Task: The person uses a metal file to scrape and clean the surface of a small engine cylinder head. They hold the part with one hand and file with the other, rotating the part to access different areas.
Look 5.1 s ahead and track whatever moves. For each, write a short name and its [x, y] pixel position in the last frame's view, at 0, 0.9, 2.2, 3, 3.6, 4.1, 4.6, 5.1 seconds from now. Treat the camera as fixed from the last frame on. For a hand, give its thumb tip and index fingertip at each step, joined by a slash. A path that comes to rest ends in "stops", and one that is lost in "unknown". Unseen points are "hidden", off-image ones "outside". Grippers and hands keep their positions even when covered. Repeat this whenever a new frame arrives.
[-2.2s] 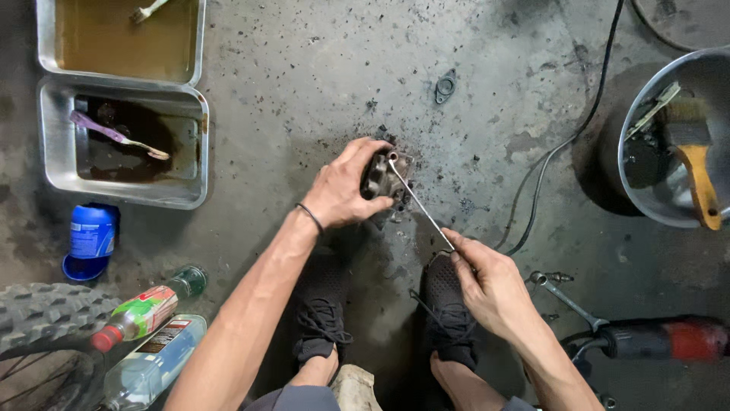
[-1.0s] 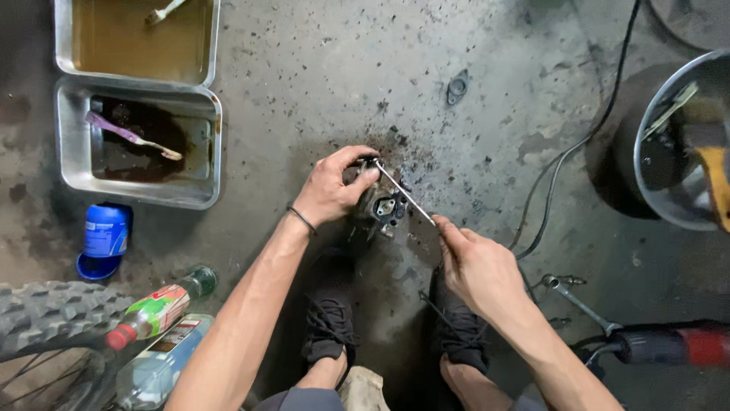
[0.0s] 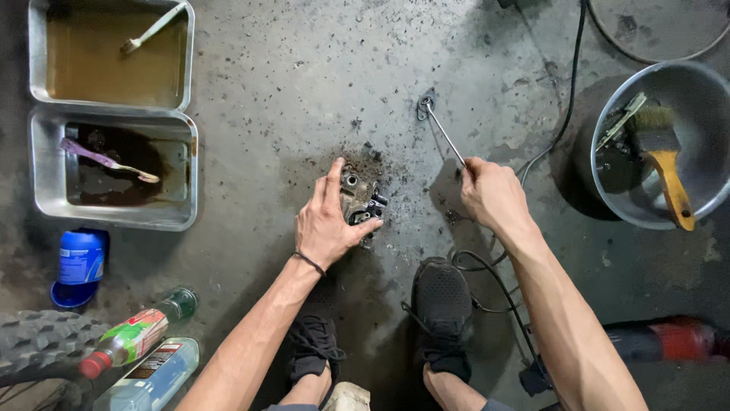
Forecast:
small engine cylinder head: [359, 203] [359, 209] [364, 220] [377, 227] [343, 198] [337, 205] [338, 217] [338, 212]
long thin metal file: [454, 150] [384, 237] [409, 260] [425, 262] [398, 236] [393, 244] [373, 228] [393, 243]
left hand: [382, 225]/[340, 160] [373, 213]/[338, 176] [388, 238]/[346, 213] [389, 249]/[361, 191] [361, 230]/[332, 167] [349, 247]/[324, 183] [350, 256]/[330, 191] [351, 254]/[329, 191]
right hand: [463, 176]/[459, 172] [416, 284]/[402, 247] [443, 308]/[426, 273] [445, 301]/[435, 274] [438, 299]/[428, 266] [424, 294]/[411, 257] [399, 272]/[389, 236] [437, 300]/[424, 268]

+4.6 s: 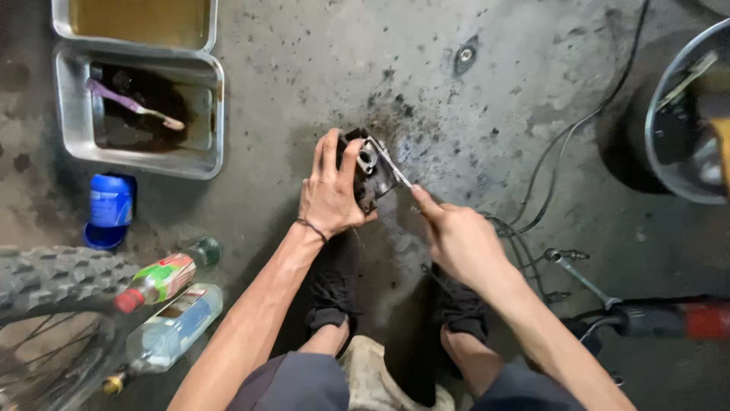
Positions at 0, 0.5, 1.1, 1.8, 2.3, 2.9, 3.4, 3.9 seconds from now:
small engine cylinder head: [366, 170] [367, 165] [362, 164] [368, 161] [367, 166] [374, 173] [357, 169] [363, 155]
long thin metal file: [405, 182] [425, 198] [412, 193] [417, 190] [410, 189] [418, 219] [403, 207] [421, 206]
left hand: [376, 212]/[360, 141] [378, 209]/[360, 141] [372, 210]/[359, 142] [380, 210]/[357, 141] [387, 211]/[342, 137] [377, 212]/[348, 136] [389, 199]/[339, 149] [366, 181]/[387, 139]
right hand: [429, 227]/[421, 191] [467, 258]/[457, 225] [446, 252]/[429, 215] [437, 243]/[428, 218] [441, 246]/[429, 211] [456, 269]/[437, 234] [453, 277]/[434, 225] [445, 250]/[436, 217]

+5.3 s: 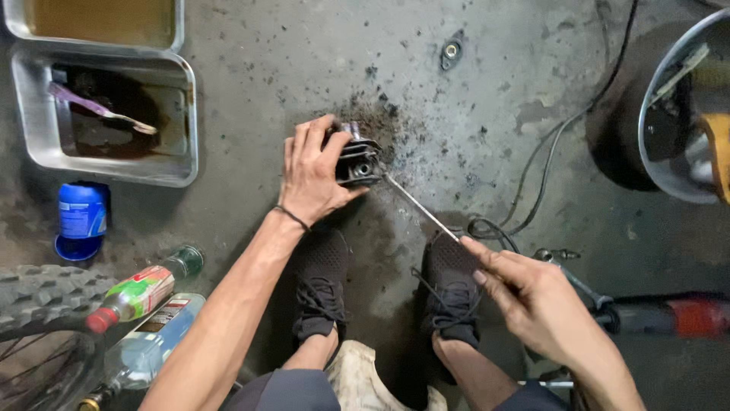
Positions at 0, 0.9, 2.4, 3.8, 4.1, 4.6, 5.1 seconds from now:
small engine cylinder head: [352, 160] [352, 174] [378, 173] [374, 180] [373, 178] [371, 173] [375, 185]
long thin metal file: [431, 217] [416, 225] [430, 217] [403, 197] [397, 199] [410, 219] [416, 232]
left hand: [376, 187]/[348, 141] [335, 215]/[334, 135] [367, 185]/[394, 150] [403, 230]/[352, 143] [403, 218]/[355, 145] stops
right hand: [475, 279]/[470, 267] [460, 268]/[441, 237] [501, 273]/[460, 228] [437, 268]/[419, 222] [430, 272]/[415, 215] [435, 293]/[425, 235] [456, 291]/[432, 238]

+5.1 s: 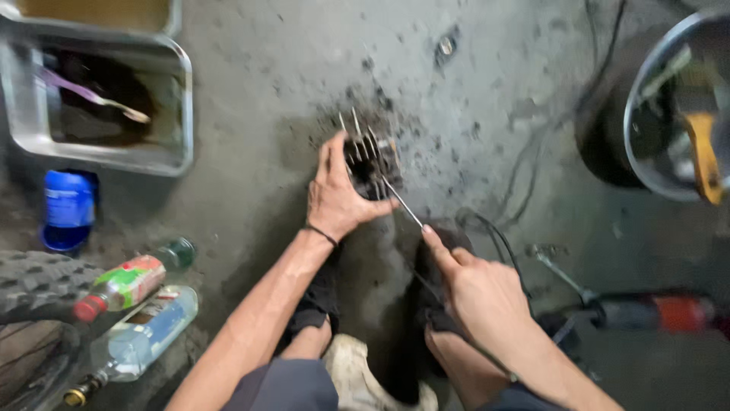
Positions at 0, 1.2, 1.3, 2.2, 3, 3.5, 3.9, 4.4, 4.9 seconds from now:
small engine cylinder head: [368, 164] [369, 157] [368, 155] [365, 141] [343, 136] [343, 133] [354, 134] [353, 145] [359, 148]
long thin metal file: [409, 211] [387, 167] [385, 162] [375, 161] [405, 176] [404, 192] [393, 173] [393, 181] [396, 188]
left hand: [396, 193]/[346, 125] [391, 191]/[343, 123] [393, 189]/[345, 123] [394, 184]/[336, 118] [365, 174]/[339, 103] [357, 186]/[361, 100] [374, 181]/[342, 99] [380, 175]/[327, 108] [384, 171]/[320, 120]
right hand: [449, 269]/[425, 217] [407, 232]/[396, 187] [404, 219]/[390, 183] [402, 226]/[384, 188] [441, 239]/[422, 201] [450, 265]/[423, 216] [425, 240]/[409, 192] [421, 244]/[401, 203] [420, 249]/[402, 208]

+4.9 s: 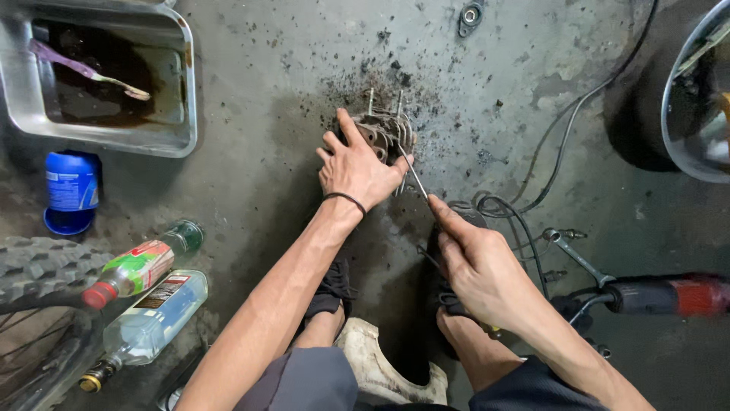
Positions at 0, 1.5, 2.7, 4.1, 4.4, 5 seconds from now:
small engine cylinder head: [378, 139] [372, 132] [360, 95] [358, 95] [358, 102] [362, 104]
long thin metal file: [417, 182] [433, 194] [453, 186] [433, 150] [414, 158] [429, 158]
left hand: [403, 164]/[336, 109] [383, 179]/[388, 96] [368, 136]/[364, 47] [346, 135]/[383, 66] [358, 143]/[379, 64] [354, 141]/[380, 64]
right hand: [443, 246]/[423, 203] [484, 263]/[453, 216] [471, 235]/[474, 227] [505, 215]/[467, 166] [482, 220]/[442, 171] [490, 203]/[453, 160]

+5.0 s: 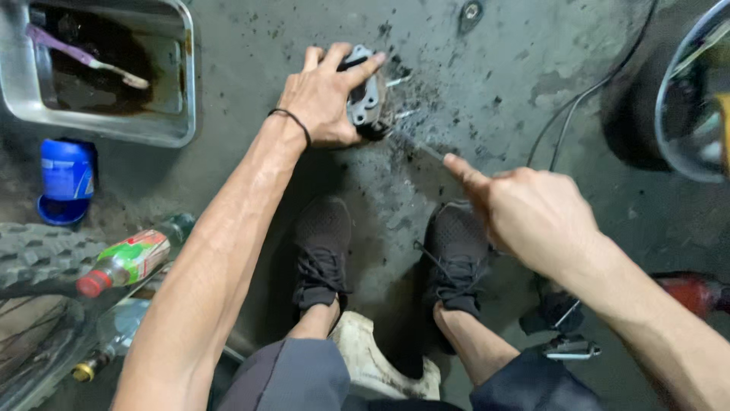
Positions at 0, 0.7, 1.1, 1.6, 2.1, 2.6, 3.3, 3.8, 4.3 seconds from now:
small engine cylinder head: [362, 95] [361, 100] [358, 95] [368, 110] [366, 108] [370, 96] [363, 99] stops
long thin metal file: [428, 150] [422, 151] [431, 165] [433, 181] [433, 176] [425, 165] [461, 180] [430, 175] [438, 172]
left hand: [353, 132]/[380, 55] [349, 133]/[378, 57] [375, 146]/[374, 64] [373, 143]/[385, 72] [364, 141]/[384, 75] [383, 141]/[382, 63] [389, 145]/[377, 60] [394, 139]/[380, 57] [402, 140]/[382, 60]
right hand: [487, 195]/[451, 151] [508, 209]/[448, 157] [457, 238]/[448, 191] [448, 238]/[446, 207] [451, 239]/[448, 209] [438, 227]/[435, 197] [471, 228]/[466, 197] [451, 229]/[442, 196] [460, 221]/[455, 190]

